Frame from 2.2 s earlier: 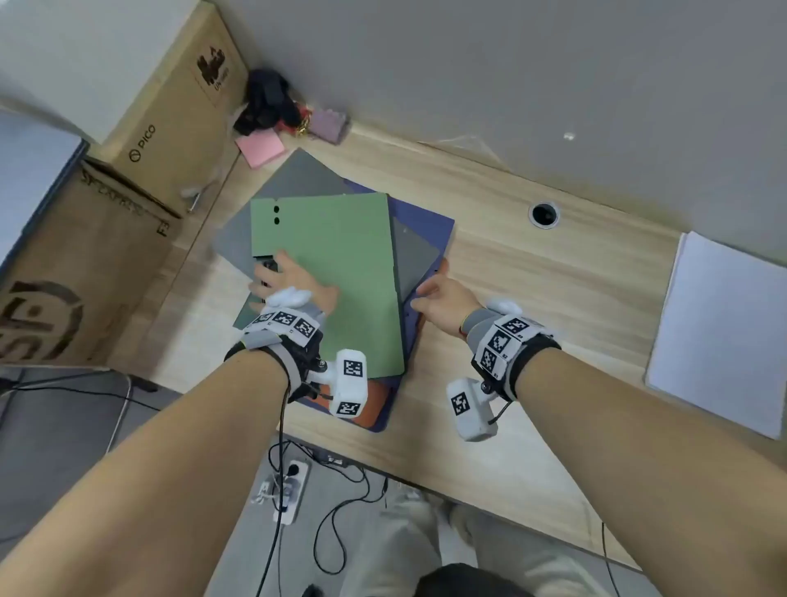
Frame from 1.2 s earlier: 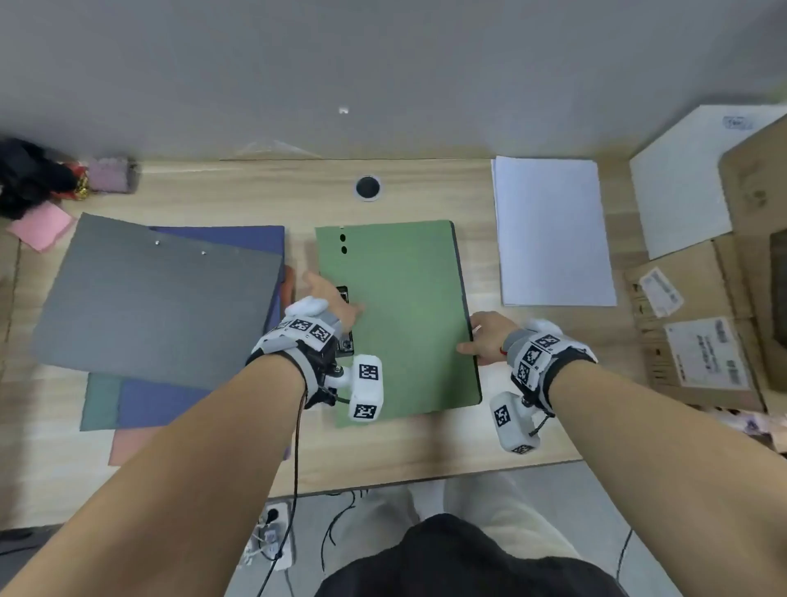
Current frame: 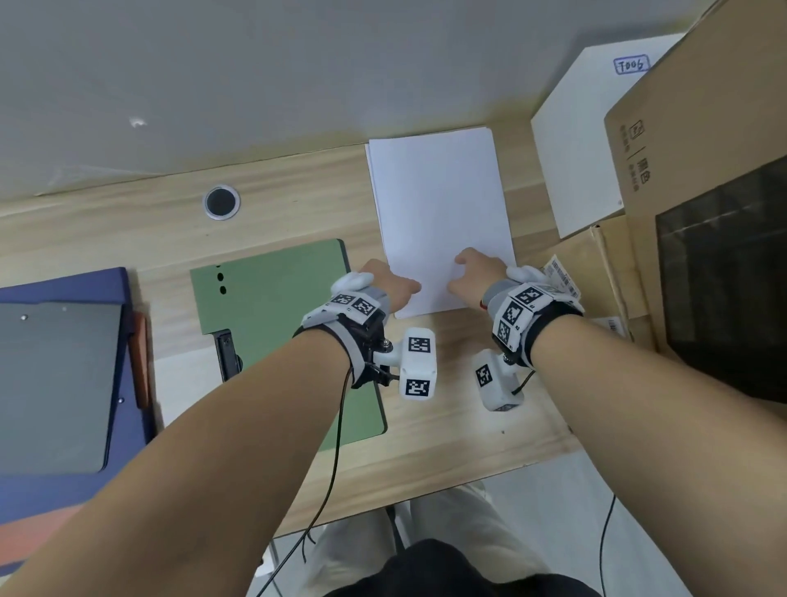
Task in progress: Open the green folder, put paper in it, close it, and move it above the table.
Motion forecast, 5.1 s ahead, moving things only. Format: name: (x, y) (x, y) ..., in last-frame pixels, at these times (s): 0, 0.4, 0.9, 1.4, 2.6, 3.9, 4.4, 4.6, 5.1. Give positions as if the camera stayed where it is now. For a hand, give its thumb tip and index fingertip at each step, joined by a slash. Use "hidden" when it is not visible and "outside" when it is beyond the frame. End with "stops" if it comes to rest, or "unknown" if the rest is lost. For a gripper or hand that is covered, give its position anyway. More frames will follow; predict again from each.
green folder: (285, 320) (285, 320) (285, 320) (285, 320) (285, 320) (314, 352) (313, 354) (293, 364) (264, 430)
white paper sheet: (440, 219) (442, 218) (394, 235) (400, 286) (438, 307) (443, 310) (452, 297) (440, 298) (390, 317)
left hand: (417, 282)/(391, 283) (421, 268)/(400, 285) (379, 265)/(388, 257) (313, 363)/(296, 344) (310, 324)/(219, 310) (289, 325)/(267, 267) (313, 263)/(262, 259) (251, 220)/(242, 270) (259, 272)/(249, 249)
right hand: (457, 283)/(460, 258) (457, 285)/(461, 259) (428, 236)/(430, 264) (421, 269)/(445, 281) (473, 285)/(489, 281) (473, 286)/(490, 283) (486, 277)/(489, 281) (467, 262)/(472, 265) (420, 288)/(423, 291)

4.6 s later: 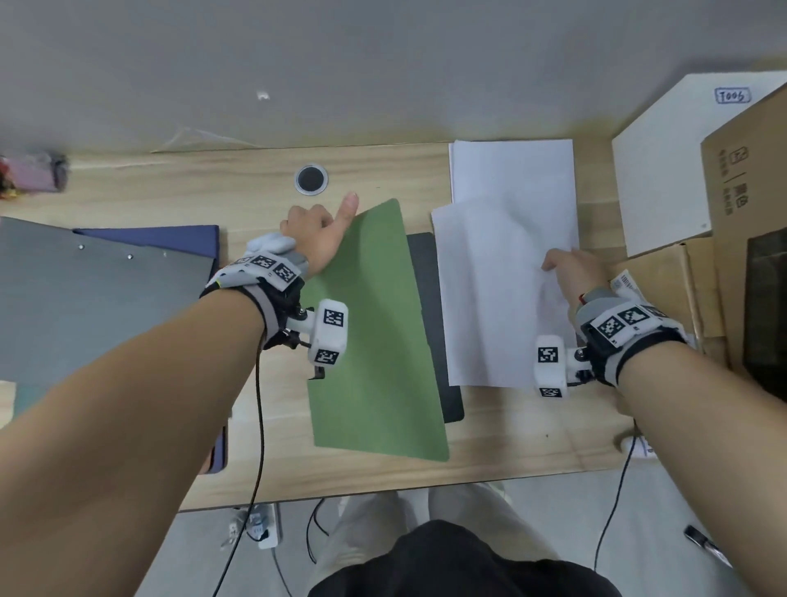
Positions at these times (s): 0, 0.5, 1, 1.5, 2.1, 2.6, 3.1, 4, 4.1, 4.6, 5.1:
green folder: (375, 330) (355, 376) (259, 376) (269, 358) (273, 347) (268, 345) (268, 344) (271, 341) (271, 341) (271, 340) (273, 356)
white paper sheet: (504, 295) (454, 307) (392, 341) (393, 344) (393, 337) (388, 339) (377, 335) (378, 338) (378, 338) (377, 341) (369, 347)
left hand: (355, 193)/(331, 240) (357, 241)/(352, 218) (151, 278)/(163, 238) (286, 341)/(278, 334) (318, 353)/(300, 351) (305, 353)/(301, 339) (307, 351)/(300, 338) (315, 350)/(303, 339) (316, 351)/(303, 341) (316, 352)/(300, 349) (286, 338)/(239, 320)
right hand: (542, 262)/(545, 266) (495, 279)/(499, 282) (428, 318)/(432, 322) (427, 323)/(440, 330) (410, 326)/(441, 320) (411, 326)/(431, 331) (397, 318)/(428, 315) (399, 322)/(423, 319) (399, 323)/(420, 320) (412, 332)/(434, 329) (369, 318)/(375, 312)

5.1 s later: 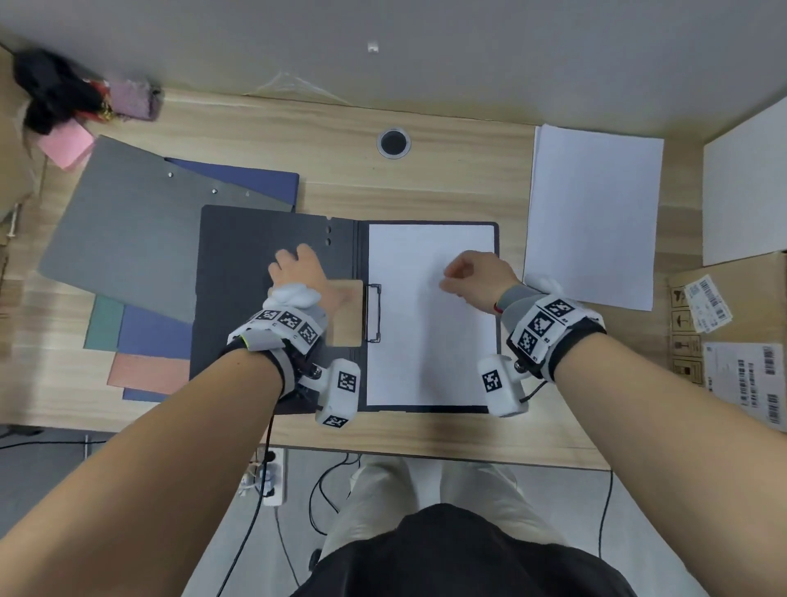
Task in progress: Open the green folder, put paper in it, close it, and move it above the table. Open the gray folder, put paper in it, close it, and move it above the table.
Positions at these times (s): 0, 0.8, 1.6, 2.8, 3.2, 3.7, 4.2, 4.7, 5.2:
green folder: (338, 308) (318, 317) (427, 315) (412, 182) (400, 158) (407, 159) (422, 158) stops
white paper sheet: (595, 215) (595, 215) (595, 215) (595, 215) (595, 215) (595, 215) (595, 215) (570, 218) (578, 209)
left hand: (354, 292)/(311, 268) (248, 234)/(219, 251) (397, 306)/(354, 294) (363, 238)/(370, 239) (386, 232)/(393, 230) (407, 231)/(411, 232) (497, 225)/(495, 222) (554, 289)/(546, 260) (567, 268)/(535, 231)
right hand: (442, 283)/(447, 279) (387, 302)/(400, 284) (470, 300)/(486, 303) (492, 172)/(516, 173) (465, 190)/(482, 173) (478, 206)/(492, 189) (598, 227)/(616, 218) (626, 268)/(643, 269) (635, 236)/(632, 238)

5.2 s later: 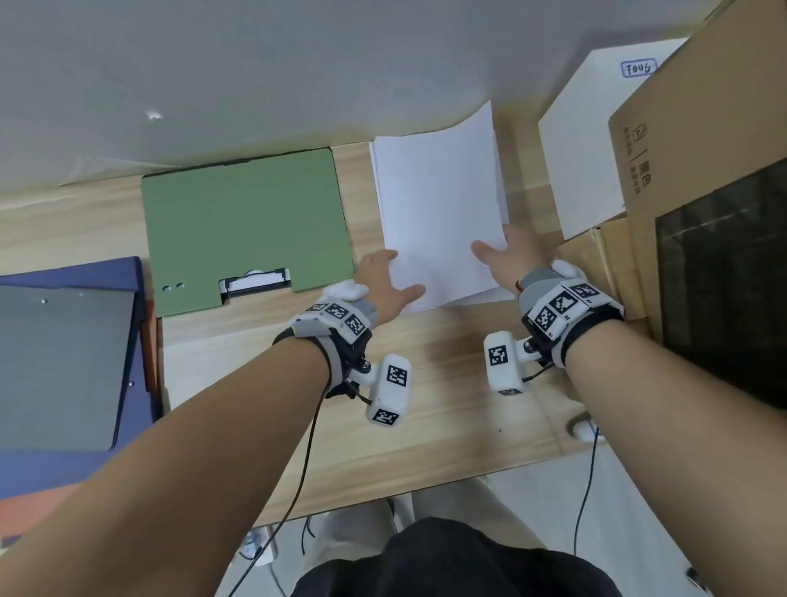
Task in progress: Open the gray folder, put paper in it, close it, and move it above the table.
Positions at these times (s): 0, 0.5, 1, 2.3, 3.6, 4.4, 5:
gray folder: (61, 367) (61, 367) (42, 338) (144, 326) (290, 281) (262, 360) (248, 355)
white paper sheet: (440, 212) (343, 241) (234, 296) (211, 333) (444, 226) (364, 342) (363, 341)
left hand: (423, 285)/(391, 251) (301, 253)/(303, 262) (61, 378)/(46, 410) (108, 371)/(94, 399) (116, 323)/(112, 288) (115, 426)/(66, 411) (293, 366)/(256, 344)
right hand: (477, 237)/(480, 237) (349, 268)/(340, 242) (236, 276)/(254, 276) (209, 306)/(245, 291) (437, 230)/(443, 227) (388, 323)/(400, 327) (392, 327)/(401, 326)

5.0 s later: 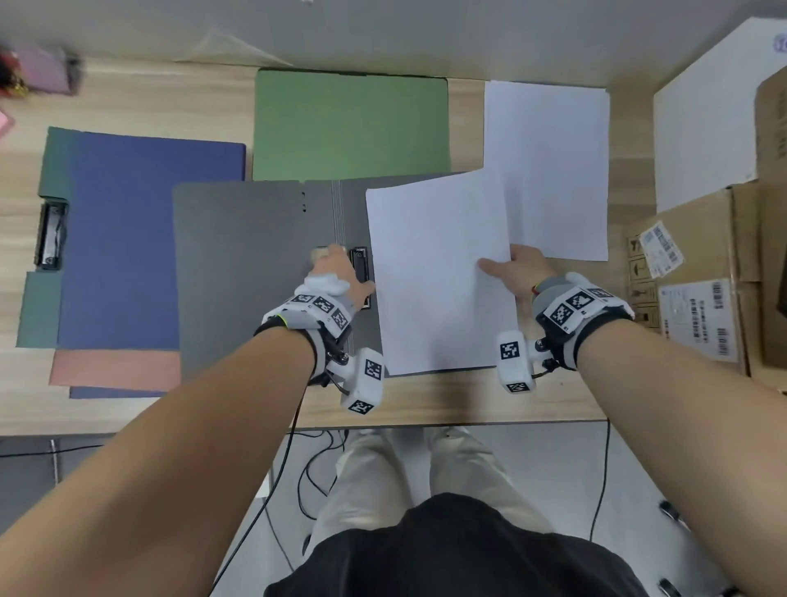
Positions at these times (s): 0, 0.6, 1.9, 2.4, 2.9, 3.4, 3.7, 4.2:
gray folder: (320, 271) (323, 282) (319, 280) (321, 278) (323, 280) (333, 293) (331, 294) (301, 295)
white paper sheet: (441, 275) (434, 292) (421, 288) stops
left hand: (373, 282)/(338, 256) (369, 295)/(348, 290) (370, 293)/(352, 292) (371, 293)/(351, 288) (368, 297)/(344, 290) (298, 271)/(246, 250) (248, 287)/(173, 268) (243, 164)/(206, 201)
right hand: (483, 260)/(488, 263) (457, 281)/(469, 285) (441, 274)/(460, 280) (442, 278)/(462, 281) (470, 298)/(490, 305) (383, 260)/(386, 242) (371, 290)/(384, 290) (356, 240)/(375, 257)

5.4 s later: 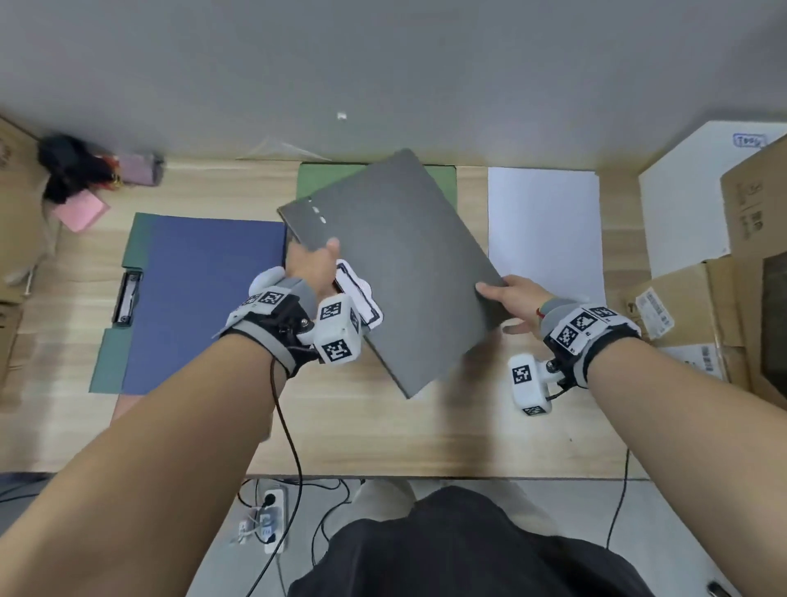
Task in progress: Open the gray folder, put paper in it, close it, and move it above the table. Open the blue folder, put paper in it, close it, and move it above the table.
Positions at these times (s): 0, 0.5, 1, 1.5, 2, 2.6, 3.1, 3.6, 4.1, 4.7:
gray folder: (396, 271) (374, 228) (370, 208) (368, 200) stops
white paper sheet: (546, 236) (546, 236) (546, 236) (546, 236) (546, 236) (539, 236) (490, 233) (378, 270) (352, 294) (373, 285)
left hand: (332, 241)/(321, 246) (325, 274)/(328, 282) (331, 266)/(326, 271) (410, 260)/(410, 260) (500, 296)/(476, 282) (513, 287)/(504, 283) (466, 257)/(442, 257) (257, 320)/(226, 324) (210, 365)/(132, 348) (180, 300)/(177, 312)
right hand: (477, 285)/(486, 290) (461, 257)/(457, 252) (441, 241)/(453, 230) (518, 244)/(545, 236) (559, 288)/(605, 286) (600, 275)/(601, 274) (535, 287)/(532, 282) (405, 272)/(412, 280) (371, 291)/(378, 295) (390, 286)/(399, 288)

